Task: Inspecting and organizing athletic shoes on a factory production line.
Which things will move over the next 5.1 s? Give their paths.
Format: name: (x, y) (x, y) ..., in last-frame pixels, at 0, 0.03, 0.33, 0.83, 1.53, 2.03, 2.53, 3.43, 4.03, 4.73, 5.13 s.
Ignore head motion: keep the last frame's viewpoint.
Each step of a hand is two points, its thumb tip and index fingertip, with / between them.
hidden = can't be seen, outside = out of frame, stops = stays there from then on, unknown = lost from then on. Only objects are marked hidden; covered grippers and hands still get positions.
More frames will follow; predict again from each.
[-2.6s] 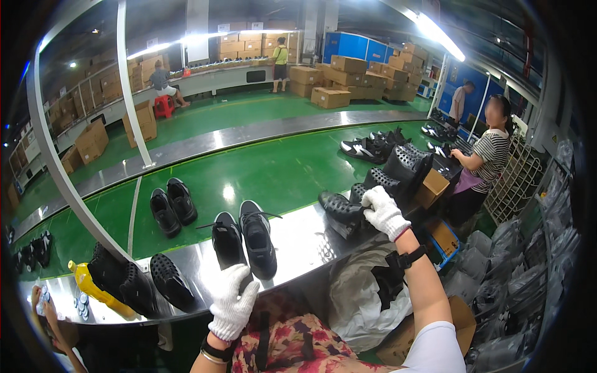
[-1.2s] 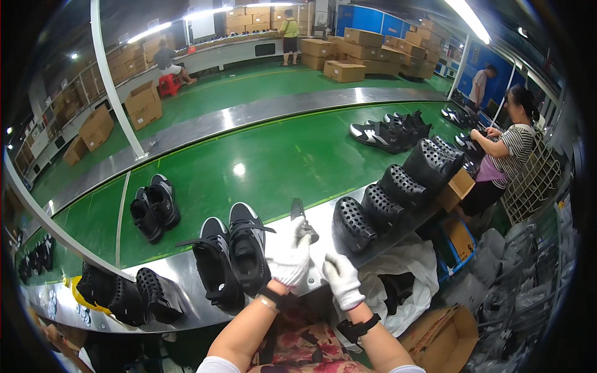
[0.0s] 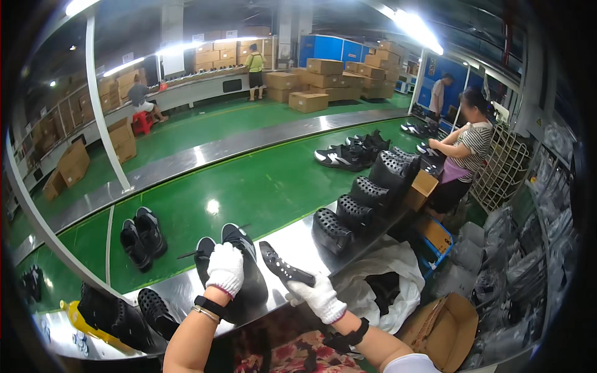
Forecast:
black and grey sneaker: (246, 266) (246, 265) (253, 276) (244, 266) (248, 280) (248, 283) (243, 272) (247, 259) stops
black and grey sneaker: (207, 261) (207, 261) (207, 261) (207, 261) (207, 261) (207, 261) (207, 261) (207, 261) (207, 261) (207, 261) (216, 276)
black perforated shoe insert: (283, 267) (282, 268) (276, 287) hidden hidden hidden hidden hidden hidden hidden hidden
black perforated shoe insert: (158, 311) (158, 311) (158, 311) (158, 311) (158, 311) (158, 311) (158, 311) (156, 312) (153, 321) (262, 278) (290, 278)
left hand: (235, 261)/(234, 255) (233, 258)/(233, 256) (248, 269)/(246, 264) (248, 269)/(247, 267) (242, 291)/(241, 281) (232, 297)/(235, 284) (250, 289)/(245, 280) (172, 339)/(148, 317) (132, 317)/(143, 300) (230, 305)/(216, 286) (244, 300)/(242, 292)
right hand: (291, 285)/(288, 276) (292, 286)/(289, 276) (292, 296)/(288, 287) (258, 283)/(258, 269) (266, 290)/(266, 283) (267, 289)/(263, 288) (262, 291)/(256, 269) (174, 316)/(166, 306) (192, 336)/(179, 322) (283, 289)/(272, 270) (306, 286)/(301, 267)

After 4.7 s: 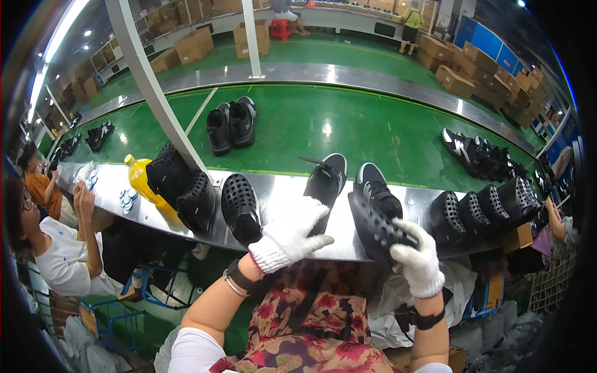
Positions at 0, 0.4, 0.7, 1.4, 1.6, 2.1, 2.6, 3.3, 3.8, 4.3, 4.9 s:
black and grey sneaker: (377, 194) (377, 194) (377, 194) (377, 194) (377, 194) (377, 194) (377, 194) (377, 194) (377, 194) (387, 191) (322, 120)
black and grey sneaker: (324, 186) (331, 198) (340, 209) (338, 197) (333, 204) (324, 208) (333, 211) (331, 224) (332, 223) (354, 198) (298, 133)
black perforated shoe insert: (382, 227) (397, 241) (391, 245) (359, 238) (355, 232) (356, 223) hidden hidden hidden hidden hidden
left hand: (330, 235)/(329, 208) (343, 237)/(346, 228) (342, 222)/(331, 201) (333, 205)/(337, 183) (339, 206)/(341, 196) (345, 212)/(346, 205) (344, 228)/(349, 220) (302, 236)/(299, 214) (302, 253)/(304, 237) (358, 213)/(342, 188) (309, 236)/(308, 220)
right hand: (395, 249)/(393, 224) (407, 258)/(411, 237) (407, 261)/(407, 236) (372, 246)/(380, 225) (364, 240)/(376, 221) (345, 231)/(362, 205) (350, 234)/(357, 221) (349, 221)/(343, 213) (365, 228)/(361, 222) (368, 255)/(376, 222) (305, 156)/(309, 147)

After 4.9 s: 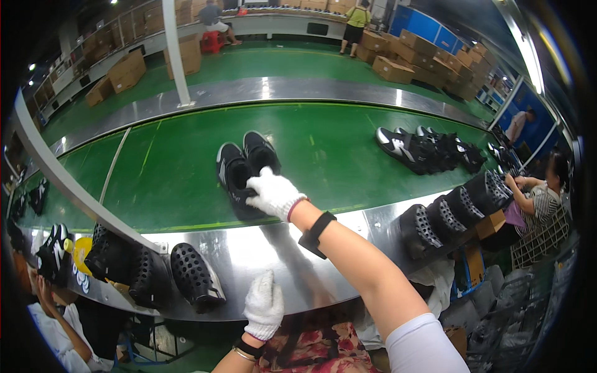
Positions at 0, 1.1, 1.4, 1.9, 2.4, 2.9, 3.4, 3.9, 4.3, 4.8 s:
black and grey sneaker: (262, 157) (243, 194) stops
black and grey sneaker: (237, 177) (216, 225) stops
left hand: (276, 287)/(271, 272) (312, 260)/(306, 248) (304, 255)/(301, 246) (308, 258)/(304, 248) (319, 264)/(318, 252) (341, 289)/(336, 278) (350, 311)/(348, 298) (370, 354)/(370, 341) (369, 357)/(365, 346) (368, 357)/(366, 350)
right hand: (250, 201)/(252, 188) (333, 317)/(332, 314) (295, 347)/(301, 331) (290, 358)/(303, 346) (307, 341)/(311, 332) (306, 351)/(296, 343) (313, 345)/(313, 342) (322, 370)/(324, 370) (317, 355)/(320, 357) (318, 359)/(318, 360)

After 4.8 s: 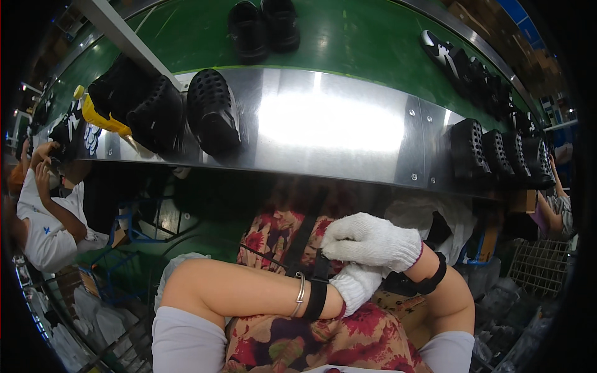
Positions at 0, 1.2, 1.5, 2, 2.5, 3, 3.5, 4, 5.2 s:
left hand: (373, 274)/(373, 266) (355, 279)/(364, 264) (360, 285)/(368, 272) (362, 279)/(374, 268) (357, 278)/(365, 267) (362, 282)/(370, 269) (358, 276)/(372, 265) (356, 277)/(372, 266) (365, 282)/(378, 269)
right hand: (328, 248)/(326, 251) (329, 285)/(310, 280) (332, 287)/(315, 286) (337, 291)/(323, 287) (333, 284)/(318, 285) (331, 284)/(312, 284) (325, 290)/(307, 285) (328, 283)/(304, 284) (326, 281)/(305, 266)

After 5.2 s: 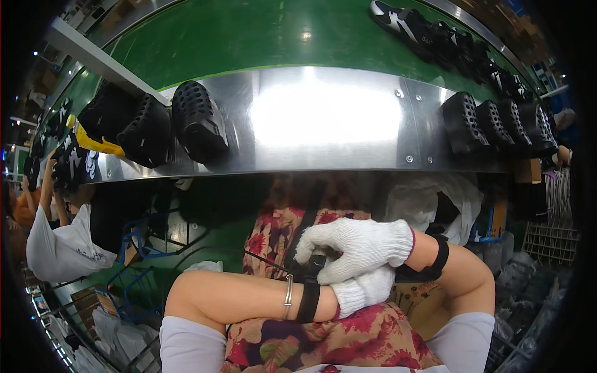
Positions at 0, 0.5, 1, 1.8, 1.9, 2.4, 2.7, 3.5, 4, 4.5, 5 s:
left hand: (372, 273)/(385, 258) (370, 291)/(389, 273) (357, 274)/(367, 262) (358, 146)/(355, 138) (357, 124)/(356, 120) (337, 107)/(338, 93) (337, 110)/(329, 94) (365, 190)/(368, 174) (358, 130)/(359, 127) (342, 111)/(343, 107) (342, 114)/(336, 96)
right hand: (325, 276)/(303, 262) (324, 275)/(310, 264) (331, 296)/(304, 289) (371, 203)/(376, 186) (306, 222)/(326, 187) (311, 210)/(326, 188) (312, 211)/(324, 192) (290, 217)/(284, 206) (343, 176)/(342, 161) (293, 212)/(296, 187) (294, 224)/(296, 202)

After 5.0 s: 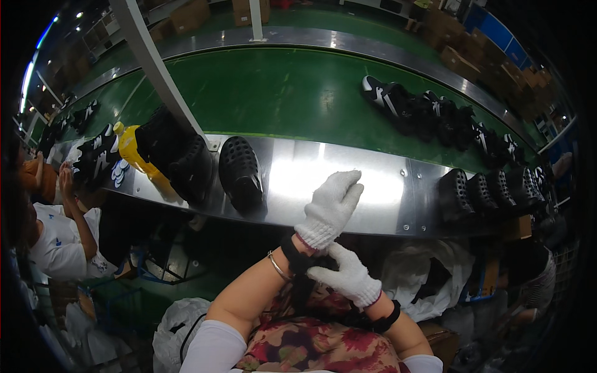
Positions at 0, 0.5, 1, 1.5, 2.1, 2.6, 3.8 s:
left hand: (358, 189)/(354, 174) (360, 188)/(359, 174) (352, 177)/(350, 164) (355, 191)/(355, 184) (352, 200)/(351, 190) (323, 216)/(325, 207) (316, 200)/(310, 176)
right hand: (310, 271)/(312, 254) (309, 274)/(309, 256) (322, 259)/(318, 236) (315, 257)/(312, 236) (304, 265)/(302, 250) (417, 145)/(421, 129) (435, 210)/(438, 198)

